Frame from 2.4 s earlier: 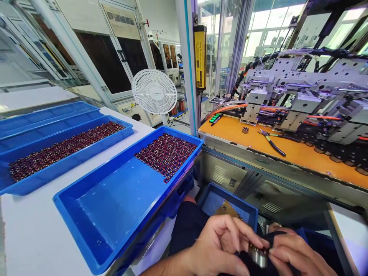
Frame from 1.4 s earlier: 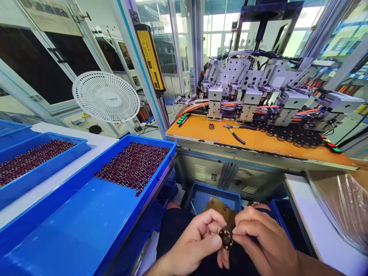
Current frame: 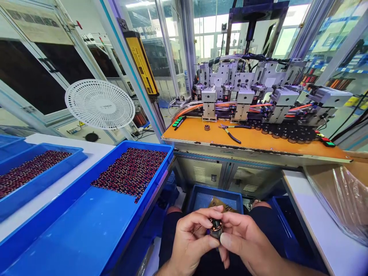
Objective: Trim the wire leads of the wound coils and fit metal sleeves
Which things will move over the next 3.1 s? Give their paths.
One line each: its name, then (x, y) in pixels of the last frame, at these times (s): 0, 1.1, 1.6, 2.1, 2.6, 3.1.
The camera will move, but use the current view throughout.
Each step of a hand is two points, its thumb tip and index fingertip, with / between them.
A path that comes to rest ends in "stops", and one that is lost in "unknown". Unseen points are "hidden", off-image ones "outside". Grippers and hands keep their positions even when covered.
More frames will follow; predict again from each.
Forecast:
wound coil with metal ring: (216, 228) (220, 220) (212, 222) (213, 227) (194, 212) (195, 209)
green and black cutting pliers: (231, 133) (231, 133) (231, 133) (231, 133) (228, 130) (243, 178)
left hand: (218, 247)/(210, 229) (223, 229)/(226, 214) (215, 228)/(224, 220) (212, 238)/(219, 231) (194, 222)/(199, 215) (195, 217)/(199, 210)
right hand: (219, 241)/(208, 234) (230, 224)/(226, 228) (251, 220)/(241, 217) (224, 207)/(230, 216) (222, 136)/(227, 132) (244, 188)/(236, 168)

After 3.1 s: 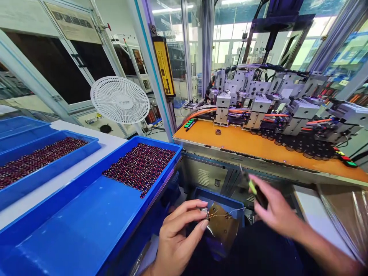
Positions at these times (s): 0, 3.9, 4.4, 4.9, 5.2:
wound coil with metal ring: (205, 214) (143, 223) (130, 198) (135, 199) hidden
green and black cutting pliers: (253, 188) (240, 135) stops
left hand: (204, 221)/(210, 216) (141, 220)/(150, 213) (136, 193)/(136, 190) (141, 198)/(140, 189) (166, 161)/(165, 148)
right hand: (254, 199)/(246, 177) (240, 138)/(243, 135) unknown

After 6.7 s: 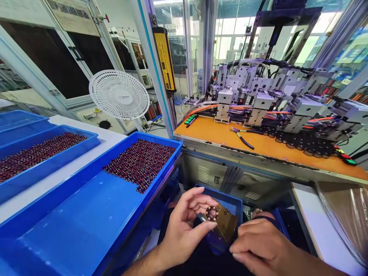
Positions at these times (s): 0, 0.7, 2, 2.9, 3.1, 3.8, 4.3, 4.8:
wound coil with metal ring: (212, 214) (218, 222) (225, 234) (226, 243) (227, 244) (224, 249) (227, 252) (226, 247)
left hand: (216, 224)/(206, 191) (220, 235)/(213, 201) (229, 248)/(232, 228) (230, 260)/(233, 235) (232, 263)/(235, 238) (231, 275)/(233, 240) outside/(232, 244) (233, 274)/(235, 239)
right hand: (236, 248)/(236, 262) (231, 227)/(231, 234) (233, 232)/(235, 243) (231, 233)/(236, 241) (234, 238)/(236, 249) (238, 252)/(243, 265) (239, 255)/(235, 254) (242, 246)/(236, 250)

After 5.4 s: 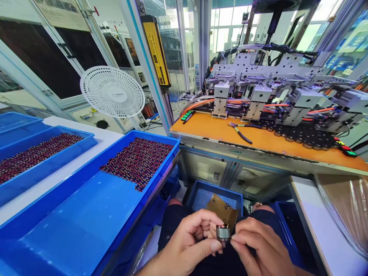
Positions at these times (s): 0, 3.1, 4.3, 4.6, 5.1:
wound coil with metal ring: (224, 233) (224, 231) (222, 221) (232, 211) (224, 216)
left hand: (222, 248)/(224, 227) (218, 238)/(223, 231) (224, 237)/(218, 222) (212, 203)/(211, 197) (228, 225)/(231, 210)
right hand: (237, 235)/(234, 243) (233, 231)/(233, 240) (226, 234)/(218, 232) (234, 212)/(231, 207) (231, 224)/(229, 216)

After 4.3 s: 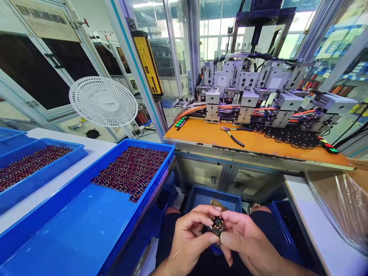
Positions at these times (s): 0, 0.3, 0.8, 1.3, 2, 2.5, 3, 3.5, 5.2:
wound coil with metal ring: (217, 225) (227, 215) (220, 220) (221, 223) (216, 229) (205, 224) (196, 214) (204, 213) (204, 218)
green and black cutting pliers: (232, 136) (232, 136) (232, 136) (232, 136) (232, 136) (230, 132) (240, 149) (230, 242) (232, 243)
left hand: (220, 241)/(214, 227) (208, 208)/(207, 202) (224, 229)/(226, 214) (223, 233)/(225, 220) (216, 240)/(223, 232) (204, 233)/(211, 231) (196, 222)/(200, 220) (204, 219)/(209, 216) (201, 228)/(195, 221)
right hand: (221, 239)/(215, 237) (229, 216)/(226, 210) (227, 228)/(224, 220) (231, 227)/(229, 234) (227, 232)/(232, 249) (228, 137)/(231, 131) (245, 159)/(240, 147) (233, 259)/(223, 230) (233, 235)/(221, 260)

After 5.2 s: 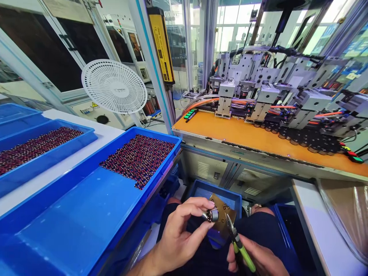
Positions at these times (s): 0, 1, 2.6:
wound coil with metal ring: (212, 215) (209, 218) (91, 226)
green and black cutting pliers: (238, 244) (231, 244) (223, 125)
left hand: (207, 224)/(204, 218) (204, 227)/(203, 222) (95, 231)/(104, 215)
right hand: (239, 235)/(224, 258) outside/(218, 243) (223, 128)/(227, 125)

